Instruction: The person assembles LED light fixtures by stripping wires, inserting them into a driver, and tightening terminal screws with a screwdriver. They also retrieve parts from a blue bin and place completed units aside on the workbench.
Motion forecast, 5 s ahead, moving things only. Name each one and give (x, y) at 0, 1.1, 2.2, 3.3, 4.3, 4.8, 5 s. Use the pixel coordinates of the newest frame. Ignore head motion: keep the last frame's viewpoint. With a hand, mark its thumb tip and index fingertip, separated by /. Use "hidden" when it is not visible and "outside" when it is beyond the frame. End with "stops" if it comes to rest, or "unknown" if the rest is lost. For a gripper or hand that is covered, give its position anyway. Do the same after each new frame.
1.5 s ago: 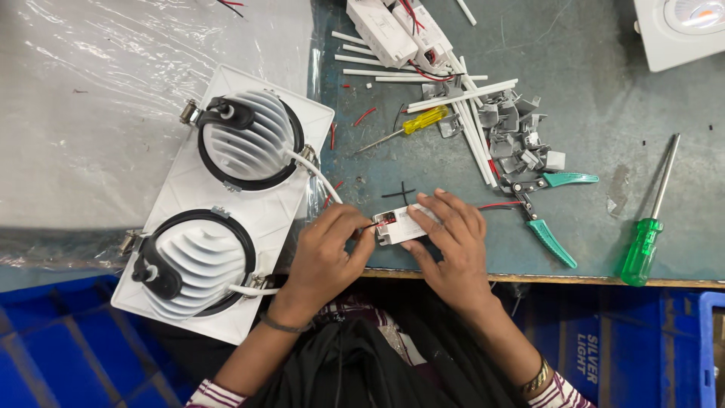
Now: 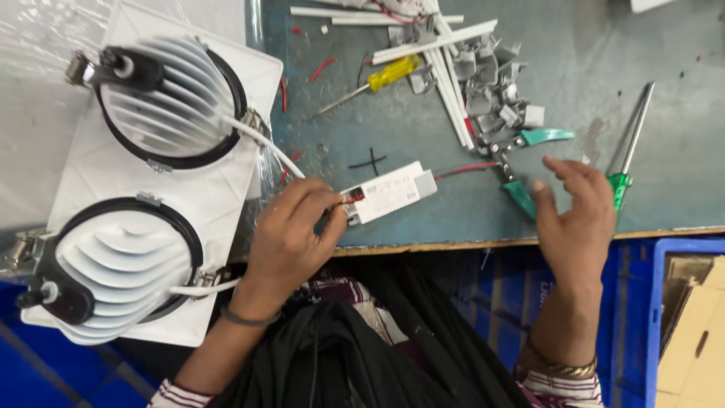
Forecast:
yellow-handled screwdriver: (382, 79) (492, 68) (463, 154) (440, 187) (452, 183) (448, 137) (430, 166)
left hand: (340, 207)/(335, 199) (351, 210)/(346, 201) (361, 206)/(353, 195) (359, 208)/(353, 201) (365, 205)/(355, 203) (362, 203)/(356, 195) (362, 195)/(360, 189)
right hand: (539, 187)/(548, 168) (492, 90)/(496, 49) (466, 156)/(522, 111) (434, 191)/(464, 169) (444, 180)/(480, 160) (441, 130)/(437, 108) (397, 181)/(389, 157)

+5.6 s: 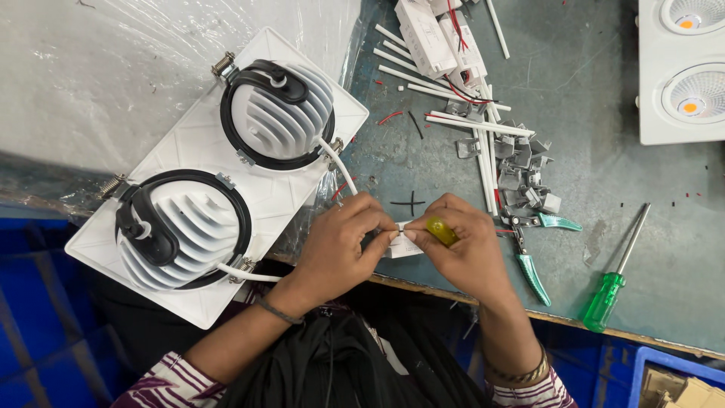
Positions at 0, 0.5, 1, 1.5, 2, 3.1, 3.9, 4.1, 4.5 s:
yellow-handled screwdriver: (441, 231) (423, 251) (435, 224) (424, 240) (434, 250) (435, 257) (432, 257) (432, 254) (424, 254)
left hand: (393, 236)/(388, 231) (390, 233)/(386, 229) (389, 235)/(385, 229) (387, 231)/(383, 227) (380, 241)/(373, 237) (378, 251)/(369, 245) (375, 248)/(366, 241) (373, 246)/(367, 241) (383, 234)/(376, 233)
right hand: (413, 233)/(413, 225) (418, 237)/(400, 222) (413, 227)/(417, 229) (417, 232)/(401, 217) (398, 265)/(405, 218) (403, 267)/(400, 228) (400, 267)/(397, 227) (400, 267)/(397, 226) (400, 243)/(396, 227)

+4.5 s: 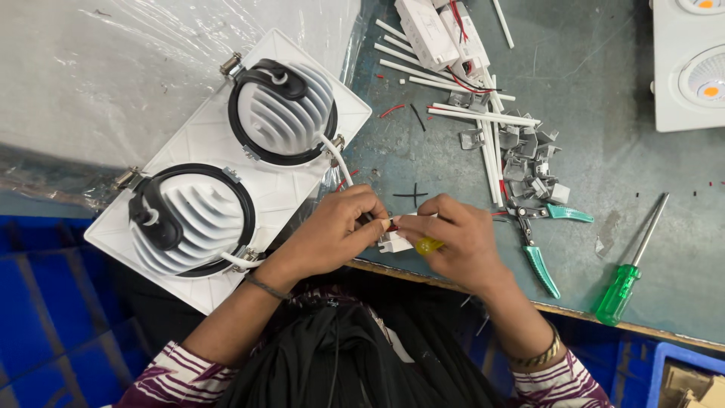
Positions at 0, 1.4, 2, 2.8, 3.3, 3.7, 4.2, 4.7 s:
white LED driver box: (408, 235) (406, 235) (423, 226) (420, 225) stops
yellow-handled screwdriver: (428, 245) (427, 239) (509, 222) (485, 224) (452, 221) (451, 222) (444, 222) (440, 231)
left hand: (386, 226)/(381, 225) (380, 240)/(372, 232) (385, 237)/(381, 231) (383, 235)/(379, 230) (386, 235)/(383, 228) (388, 234)/(384, 228) (387, 235)/(384, 225) (382, 228)/(386, 224)
right hand: (404, 235)/(399, 218) (405, 217)/(408, 213) (484, 218)/(514, 187) (466, 223)/(522, 204) (426, 232)/(476, 199) (426, 232)/(474, 204) (422, 228)/(463, 211) (416, 234)/(461, 217)

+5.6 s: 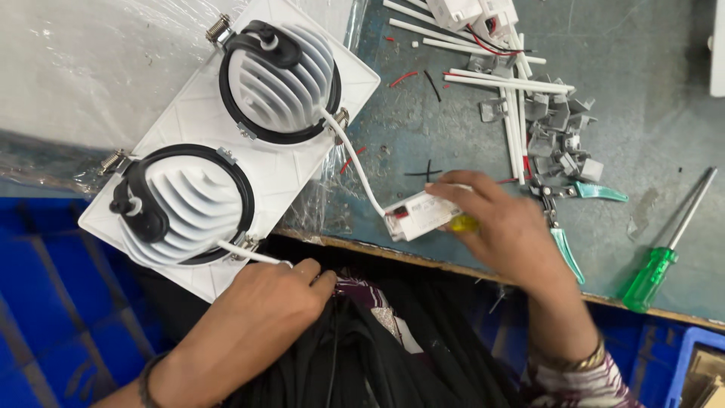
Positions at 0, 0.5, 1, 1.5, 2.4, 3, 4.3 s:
white LED driver box: (426, 213) (370, 6) (411, 44) stops
white LED driver box: (453, 11) outside outside outside (418, 217) (409, 213) (429, 202)
yellow-handled screwdriver: (461, 224) outside outside (680, 20) (441, 259) (422, 234) (407, 264)
left hand: (295, 303)/(305, 289) (338, 233)/(350, 205) (357, 229)/(366, 208) (372, 232)/(372, 211) (369, 239)/(364, 231) (370, 250)/(364, 243) (351, 241)/(348, 239)
right hand: (444, 229)/(434, 188) (382, 23)/(407, 1) outside (584, 53)/outside (420, 238)/(422, 212) (385, 244)/(389, 233) (372, 245)/(370, 231)

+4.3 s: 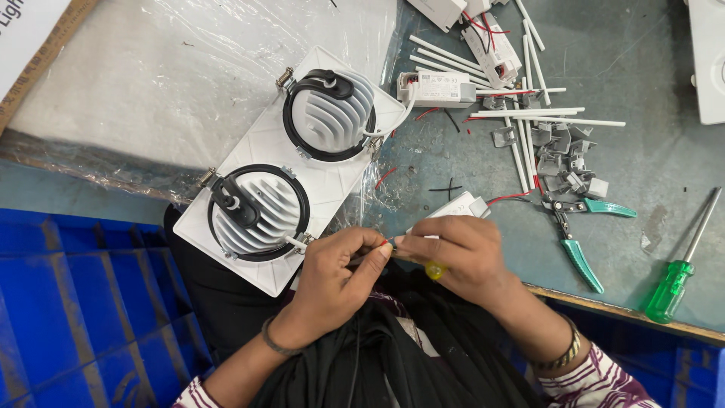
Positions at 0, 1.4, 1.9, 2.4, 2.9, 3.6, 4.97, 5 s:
white twin-lamp LED fixture: (289, 170) (289, 170) (289, 170) (290, 153) (277, 129) stops
white LED driver box: (453, 215) (442, 232) (425, 238) (420, 243) (433, 233) (426, 252) (435, 243) (435, 242)
yellow-handled screwdriver: (435, 270) (471, 240) (460, 260) (447, 248) (472, 238) (473, 257) (600, 263) (598, 265)
left hand: (387, 248)/(382, 248) (392, 262)/(387, 255) (386, 253)/(384, 243) (400, 246)/(406, 228) (434, 205)/(438, 192) (389, 268)/(388, 256) (384, 265)/(393, 248) (383, 265)/(394, 247)
right hand: (403, 255)/(402, 240) (450, 255)/(441, 214) (427, 271)/(429, 228) (427, 243)/(417, 230) (452, 251)/(447, 209) (452, 266)/(446, 224) (592, 267)/(625, 240) (601, 269)/(641, 248)

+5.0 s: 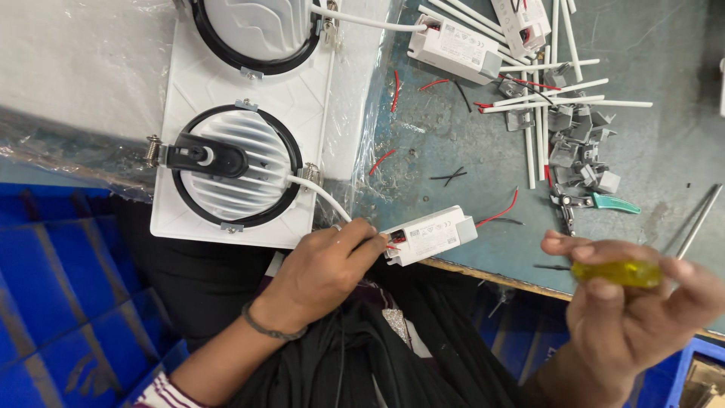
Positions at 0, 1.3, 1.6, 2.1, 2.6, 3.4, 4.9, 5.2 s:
white LED driver box: (429, 235) (444, 228) (443, 228) (444, 229) (442, 228) (430, 236) stops
yellow-handled screwdriver: (603, 271) (492, 235) (493, 234) (480, 239) (475, 241) (500, 197) (504, 197) (500, 194)
left hand: (369, 255)/(382, 236) (398, 242)/(385, 244) (400, 242)/(386, 244) (395, 243)/(381, 244) (397, 249)/(386, 247) (383, 250)/(379, 243) (393, 248)/(386, 244) (382, 250)/(377, 249)
right hand: (605, 275)/(655, 259) (465, 237)/(541, 228) (466, 236)/(538, 231) (458, 237)/(519, 237) (447, 239)/(512, 236) (500, 189)/(546, 151) (501, 184)/(561, 163) (505, 189)/(567, 170)

